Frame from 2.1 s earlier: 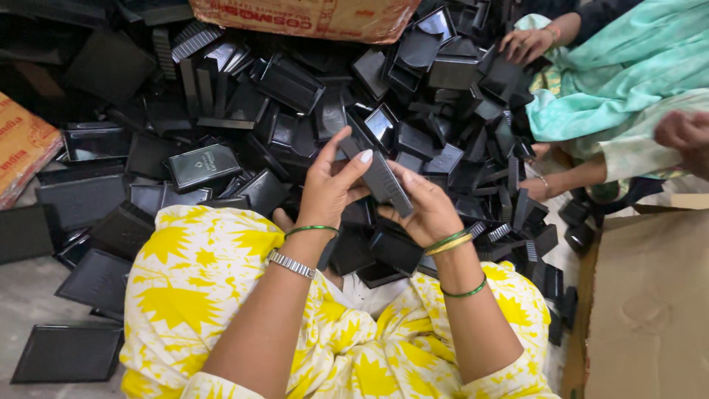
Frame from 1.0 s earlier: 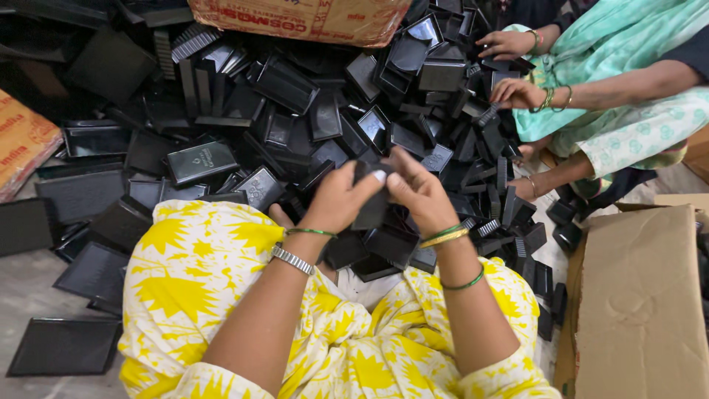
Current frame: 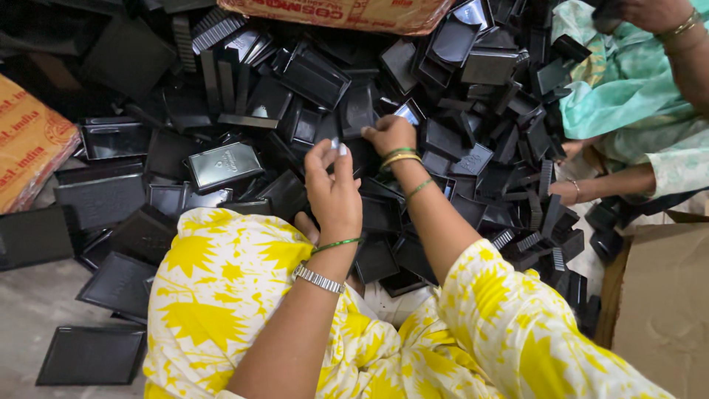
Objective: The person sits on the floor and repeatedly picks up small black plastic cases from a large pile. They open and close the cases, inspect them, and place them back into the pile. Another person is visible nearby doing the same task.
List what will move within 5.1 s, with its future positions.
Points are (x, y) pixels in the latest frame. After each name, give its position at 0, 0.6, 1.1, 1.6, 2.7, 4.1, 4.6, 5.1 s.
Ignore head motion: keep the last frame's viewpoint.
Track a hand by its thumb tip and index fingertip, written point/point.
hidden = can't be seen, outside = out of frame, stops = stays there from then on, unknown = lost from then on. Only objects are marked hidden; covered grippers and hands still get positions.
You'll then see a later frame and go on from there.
black plastic case base: (343, 161) (321, 163) (359, 158) (385, 169) hidden hidden hidden hidden
black plastic case lid: (357, 111) (376, 127) (393, 161) (400, 169) hidden hidden hidden hidden
black plastic case lid: hidden hidden hidden hidden hidden (466, 203) (477, 190) (426, 206)
black plastic case base: hidden hidden hidden hidden hidden (347, 148) (357, 160) (407, 206)
left hand: (343, 151)/(330, 142) (311, 151)/(292, 141) (354, 154)/(335, 129) (395, 167)/(372, 129) (330, 128)/(318, 120) (347, 177)/(339, 156) (368, 181)/(344, 138) (407, 194)/(396, 169)
right hand: (360, 128)/(377, 125) (373, 151)/(376, 147) (419, 159)/(403, 146) (418, 179)/(403, 157) (510, 101)/(522, 86) (456, 221)/(481, 195) (467, 205)/(487, 181) (423, 225)/(428, 191)

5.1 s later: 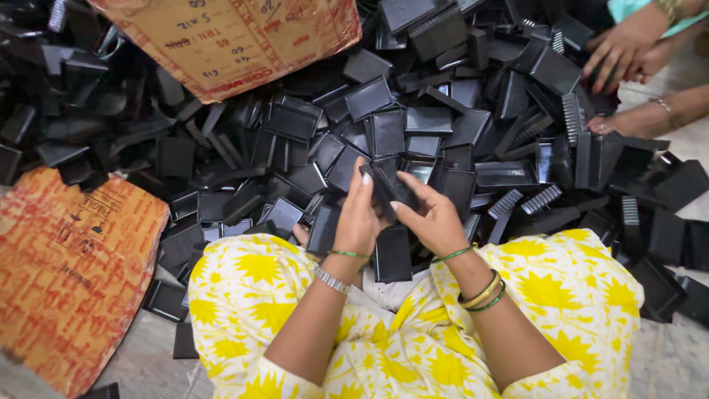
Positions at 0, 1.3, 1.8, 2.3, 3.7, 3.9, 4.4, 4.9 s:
black plastic case lid: (395, 188) (396, 219) (351, 154) hidden hidden hidden hidden hidden
black plastic case base: (379, 194) (391, 224) (348, 159) hidden hidden hidden hidden hidden
left hand: (366, 183)/(363, 163) (362, 209)/(369, 190) (311, 134)/(317, 110) unknown
right hand: (394, 207)/(397, 173) (399, 245)/(395, 211) (391, 232)/(398, 186) (394, 146)/(392, 132) (401, 236)/(396, 213) (393, 251)/(389, 209) (397, 245)/(402, 208) (433, 215)/(428, 191)

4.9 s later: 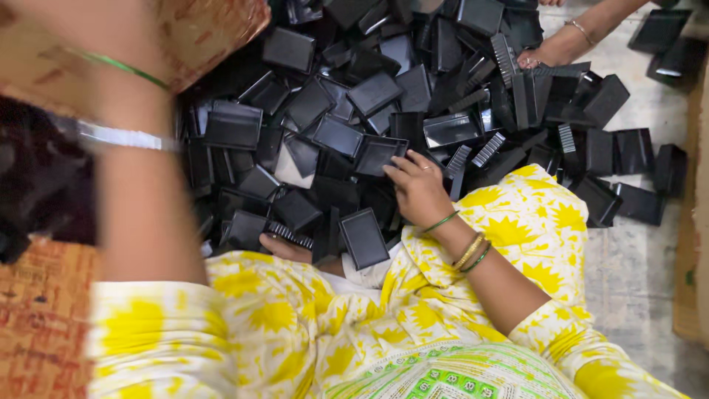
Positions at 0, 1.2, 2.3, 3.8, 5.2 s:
black plastic case lid: (380, 156) (373, 160) (355, 213) hidden hidden
black plastic case base: hidden (299, 195) (316, 217) hidden hidden
black plastic case lid: hidden hidden (376, 149) (376, 149) (409, 184)
right hand: (398, 186)/(388, 165) (364, 188)/(374, 178) (357, 238)/(355, 194) (376, 148)/(372, 133) (411, 179)/(419, 146)

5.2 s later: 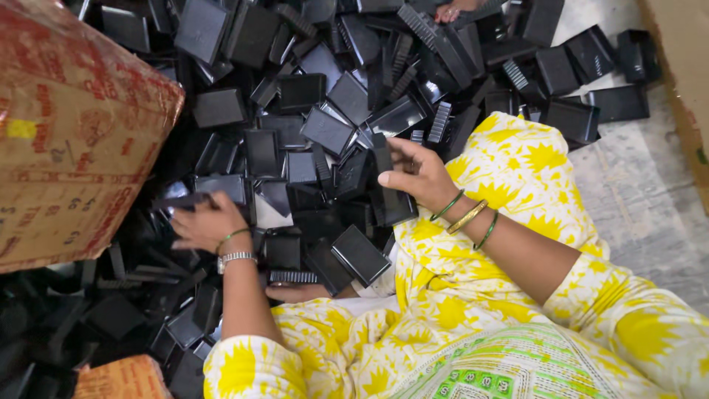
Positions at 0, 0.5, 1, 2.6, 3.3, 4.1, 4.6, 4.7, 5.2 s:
black plastic case lid: (390, 180) (378, 197) (395, 285) hidden hidden hidden hidden hidden hidden
black plastic case base: (184, 203) (348, 222) (392, 307) hidden hidden hidden hidden hidden hidden
black plastic case lid: hidden hidden hidden (329, 120) (329, 130) (366, 211) (361, 217) (356, 218) (362, 236)
black plastic case base: hidden hidden hidden hidden (239, 198) (377, 224) (351, 241) stops
left hand: (214, 194)/(200, 205) (337, 231)/(350, 228) (355, 276)/(385, 269) (95, 151)/(67, 144) (257, 188)/(249, 190) (353, 225)/(388, 223) (361, 253)/(324, 217) (367, 249)/(325, 211) (372, 250)/(325, 213)
right hand: (386, 178)/(381, 143) (383, 210)/(358, 187) (432, 318)/(361, 288) (340, 133)/(328, 110) (335, 150)/(323, 113) (400, 205)/(352, 195) (382, 230)/(362, 205) (378, 234)/(356, 208) (372, 268)/(351, 222)

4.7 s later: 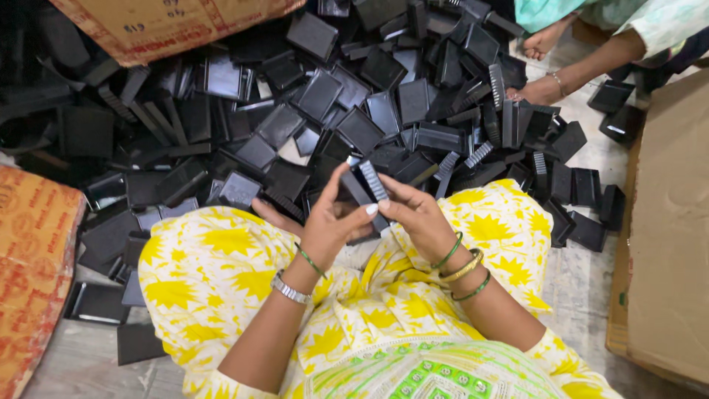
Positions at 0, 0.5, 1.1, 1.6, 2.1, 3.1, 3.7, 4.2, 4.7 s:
black plastic case lid: (372, 183) (368, 199) (373, 200) (362, 185) hidden hidden hidden hidden hidden
black plastic case lid: hidden hidden hidden hidden (358, 127) (341, 149) (354, 197) (356, 197) hidden
black plastic case base: hidden hidden hidden hidden hidden (312, 173) (335, 209) (352, 199) hidden
black plastic case lid: hidden hidden hidden hidden hidden hidden hidden (446, 134) (426, 138)
left hand: (370, 210)/(347, 164) (369, 216)/(345, 166) (382, 227)/(354, 172) (357, 191)/(350, 156) outside (293, 159)/(312, 153) (323, 193)/(320, 171) (332, 181)/(335, 162) outside
right hand: (384, 205)/(375, 177) (365, 227)/(367, 183) (372, 211)/(373, 189) (373, 185)/(370, 161) (365, 134)/(374, 105) (344, 178)/(347, 153) (362, 202)/(355, 180) (366, 203)/(358, 177) (425, 153)/(423, 147)

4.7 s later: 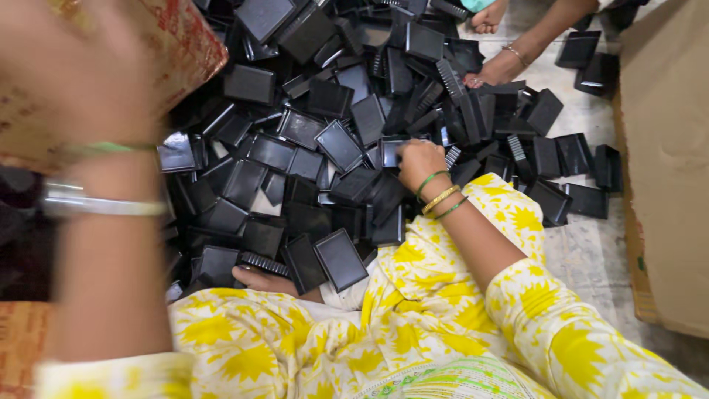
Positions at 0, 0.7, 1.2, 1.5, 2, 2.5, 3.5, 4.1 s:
black plastic case lid: (397, 153) (393, 146) (326, 241) (335, 235) (324, 239) (338, 252) hidden hidden
black plastic case base: hidden (326, 149) (344, 220) (356, 265) (327, 248) (341, 250) hidden hidden
left hand: (167, 42)/outside (332, 162)/(329, 156) (324, 223)/(336, 210) (337, 234)/(352, 226) (309, 246)/(306, 227) (323, 241)/(315, 219) unknown
right hand: (401, 166)/(398, 159) (383, 151)/(390, 136) (346, 220)/(324, 197) (359, 212)/(341, 193) (351, 242)/(339, 224) (344, 275)/(328, 231) (320, 159)/(311, 155) (343, 167)/(320, 142)

